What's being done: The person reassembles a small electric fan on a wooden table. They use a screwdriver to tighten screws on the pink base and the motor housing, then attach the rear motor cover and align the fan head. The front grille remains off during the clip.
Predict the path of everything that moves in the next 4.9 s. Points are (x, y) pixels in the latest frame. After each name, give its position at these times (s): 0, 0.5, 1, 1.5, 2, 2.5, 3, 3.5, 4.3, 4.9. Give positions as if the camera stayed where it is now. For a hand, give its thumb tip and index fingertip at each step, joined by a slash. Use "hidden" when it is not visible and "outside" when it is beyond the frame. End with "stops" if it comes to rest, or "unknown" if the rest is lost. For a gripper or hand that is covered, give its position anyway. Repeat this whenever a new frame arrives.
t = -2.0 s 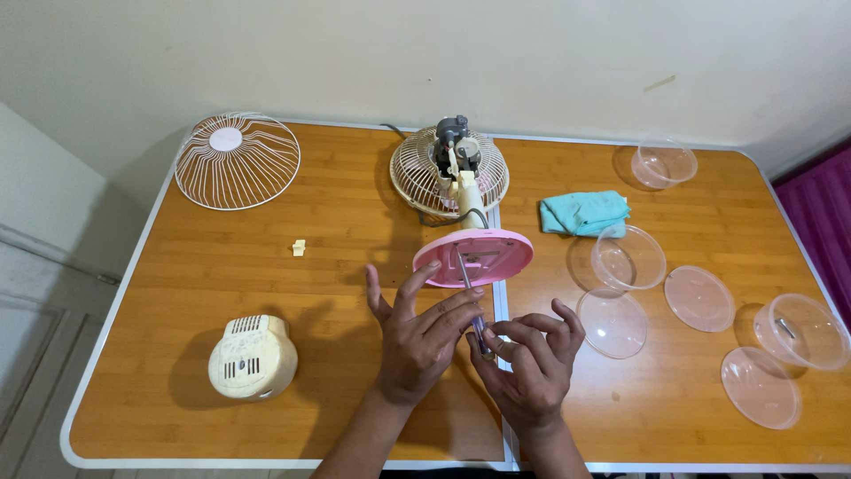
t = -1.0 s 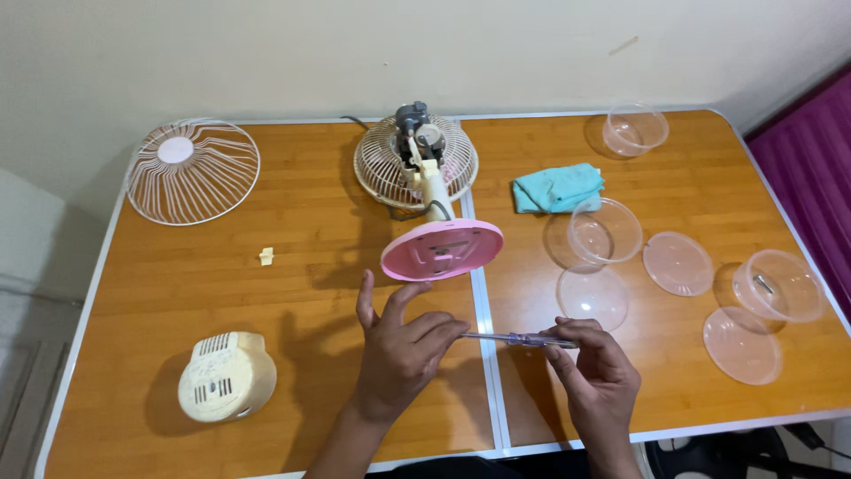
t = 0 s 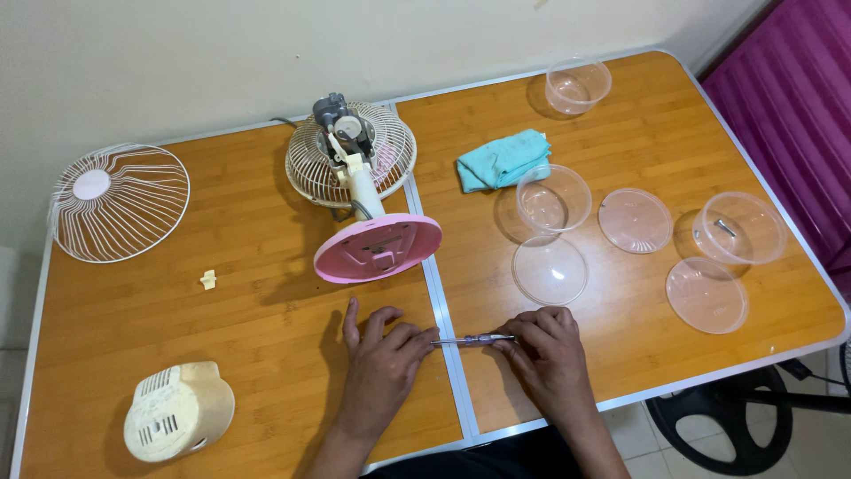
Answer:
empty clear plastic bowl: (552, 200) (552, 200) (552, 200) (552, 200) (548, 201) (598, 151) stops
clear round plastic lid: (549, 270) (549, 270) (549, 270) (549, 270) (549, 270) (549, 270) (549, 270) (556, 267) (555, 227) (558, 221)
left hand: (433, 350)/(435, 334) (434, 352)/(437, 343) (443, 350)/(440, 324) (532, 310)/(508, 242) (543, 253)/(527, 210) (592, 201)/(578, 152) (593, 189)/(586, 137) (562, 295)/(558, 273) (567, 282)/(557, 229) (624, 278)/(630, 227)
right hand: (496, 345)/(505, 327) (498, 345)/(503, 328) (506, 340)/(511, 320) (573, 274)/(578, 245) (563, 235)/(573, 216) (615, 179)/(627, 161) (617, 171)/(634, 148) (603, 284)/(609, 269) (574, 282)/(576, 258) (662, 284)/(675, 261)

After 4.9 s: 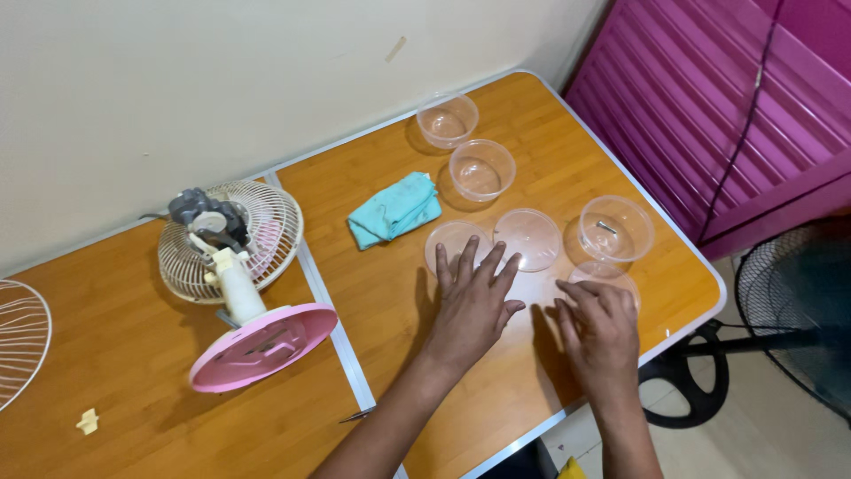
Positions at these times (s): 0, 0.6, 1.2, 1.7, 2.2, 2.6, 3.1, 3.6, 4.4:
clear plastic bowl with screws: (614, 230) (623, 229) (534, 263) (438, 311) (429, 316) (424, 319) stops
small fan with pink base: (227, 266) (227, 266) (227, 266) (227, 266) (227, 266) (227, 266) (227, 266) (228, 275) (238, 295)
left hand: (522, 308)/(516, 257) (586, 277)/(596, 230) (508, 337)/(505, 279) (423, 398)/(411, 346) (422, 404)/(408, 354) (414, 420)/(396, 368) (197, 441)/(154, 412) (216, 413)/(190, 371) (307, 445)/(282, 382)
right hand: (557, 307)/(562, 283) (626, 269)/(636, 254) (551, 313)/(556, 300) (467, 353)/(467, 333) (459, 351)/(453, 327) (455, 360)/(451, 327) (328, 387)/(330, 324) (233, 395)/(263, 302) (295, 373)/(306, 288)

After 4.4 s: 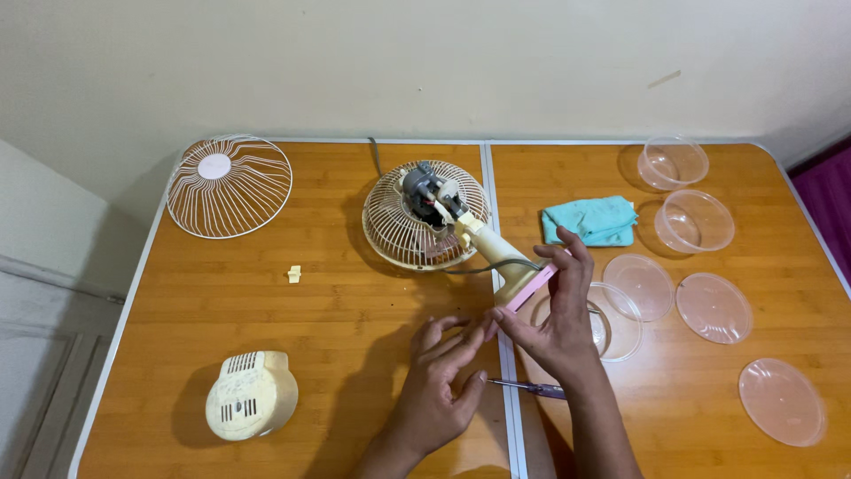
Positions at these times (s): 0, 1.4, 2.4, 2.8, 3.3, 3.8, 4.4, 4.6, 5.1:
small fan with pink base: (468, 228) (445, 290) (427, 289) stops
cream vented motor cover: (251, 395) (251, 395) (251, 395) (248, 374) (267, 379) (324, 339) (347, 269) (350, 269) (355, 272)
left hand: (484, 375)/(489, 314) (418, 363)/(415, 341) (279, 394)/(277, 380) (289, 403)/(199, 382) (289, 416)/(202, 377) (295, 399)/(233, 331) (314, 313)/(286, 263) (323, 316)/(296, 266) (335, 317)/(309, 274)
right hand: (495, 312)/(541, 247) (530, 328)/(538, 284) (379, 391)/(359, 374) (325, 383)/(288, 353) (310, 395)/(269, 344) (346, 390)/(331, 303) (357, 315)/(356, 241) (358, 318)/(356, 246) (363, 321)/(348, 253)

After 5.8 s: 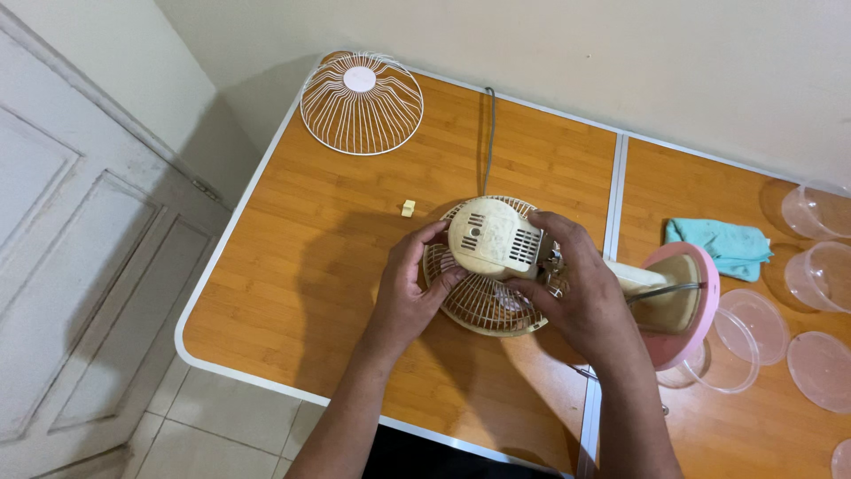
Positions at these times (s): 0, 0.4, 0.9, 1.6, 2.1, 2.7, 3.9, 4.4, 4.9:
cream vented motor cover: (492, 239) (493, 239) (499, 240) (503, 236) (503, 237) (501, 238) (518, 240) stops
left hand: (465, 275)/(447, 225) (468, 274)/(449, 227) (472, 275)/(456, 223) (470, 263)/(459, 218) (479, 270)/(460, 224) (484, 277)/(455, 225) (476, 276)/(470, 228) (476, 277)/(474, 229) (469, 276)/(472, 239)
right hand: (511, 285)/(535, 217) (511, 285)/(536, 212) (520, 283)/(533, 215) (520, 282)/(550, 220) (521, 284)/(548, 218) (522, 284)/(547, 221) (533, 288)/(554, 223) (536, 288)/(553, 228) (527, 279)/(550, 229)

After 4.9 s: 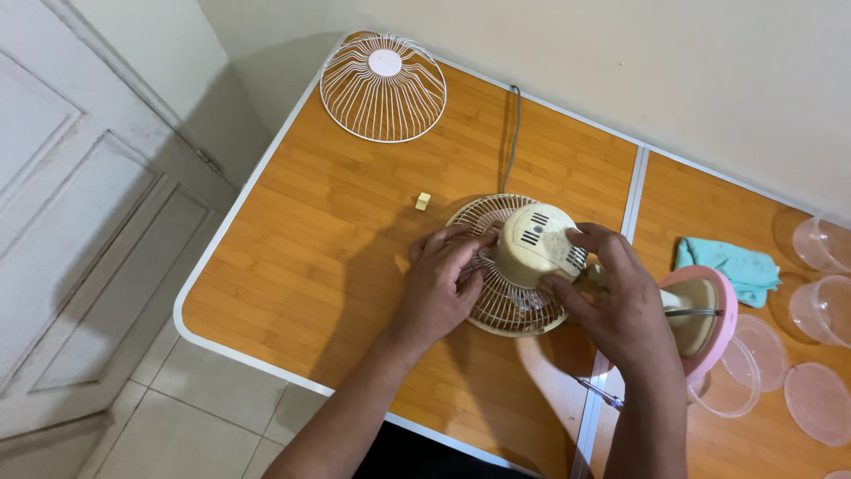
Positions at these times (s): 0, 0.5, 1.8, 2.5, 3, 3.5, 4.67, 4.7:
small fan with pink base: (590, 283) (583, 277) (592, 281) (592, 279) (597, 275) (598, 281) (625, 282) (627, 281)
cream vented motor cover: (540, 246) (538, 244) (547, 254) (547, 250) (552, 246) (554, 248) (576, 246) (577, 245)
left hand: (482, 273)/(489, 235) (485, 273)/(488, 244) (500, 260)/(494, 249) (515, 289)/(506, 226) (522, 303)/(560, 244) (529, 299)/(564, 242) (539, 309)/(577, 228) (538, 306)/(577, 227)
right hand: (544, 280)/(573, 232) (545, 282)/(575, 239) (556, 295)/(561, 235) (577, 304)/(566, 233) (578, 293)/(580, 242) (569, 306)/(588, 242) (565, 333)/(581, 319) (565, 332)/(582, 321)

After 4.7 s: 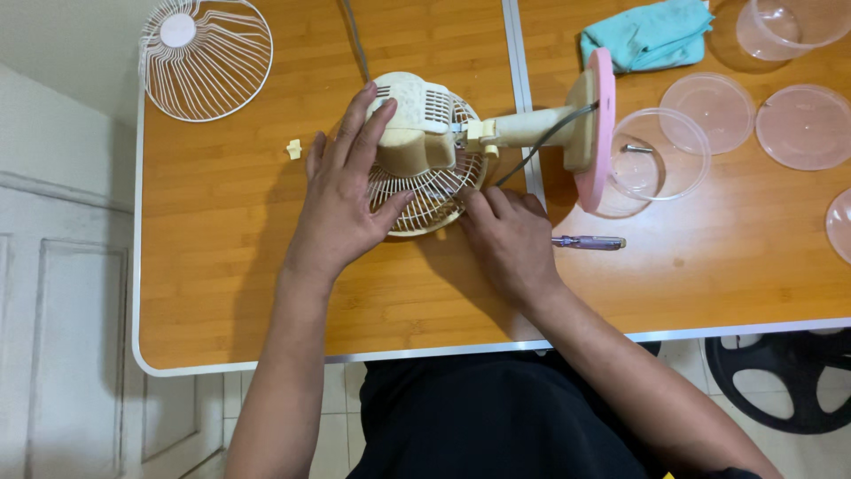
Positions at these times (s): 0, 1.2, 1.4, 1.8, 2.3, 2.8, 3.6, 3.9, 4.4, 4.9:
small fan with pink base: (479, 133) (494, 123) (493, 123) (500, 125) (502, 131) (502, 131) (499, 146) (492, 152) stops
cream vented motor cover: (411, 122) (422, 111) (421, 111) (430, 113) (430, 119) (431, 120) (429, 137) (424, 139) (423, 143) (419, 149)
left hand: (417, 204)/(391, 104) (457, 154)/(431, 75) (452, 158)/(430, 76) (464, 202)/(411, 76) (441, 180)/(419, 90) (413, 173)/(418, 90) (403, 185)/(424, 123) (443, 189)/(417, 142) (443, 184)/(416, 151) (434, 182)/(413, 162)
right hand: (460, 216)/(466, 197) (479, 222)/(483, 209) (483, 222)/(486, 206) (487, 219)/(490, 204) (490, 224)/(493, 210) (497, 223)/(495, 212) (485, 230)/(486, 216) (487, 234)/(477, 214) (537, 206)/(536, 184) (554, 176)/(565, 138)

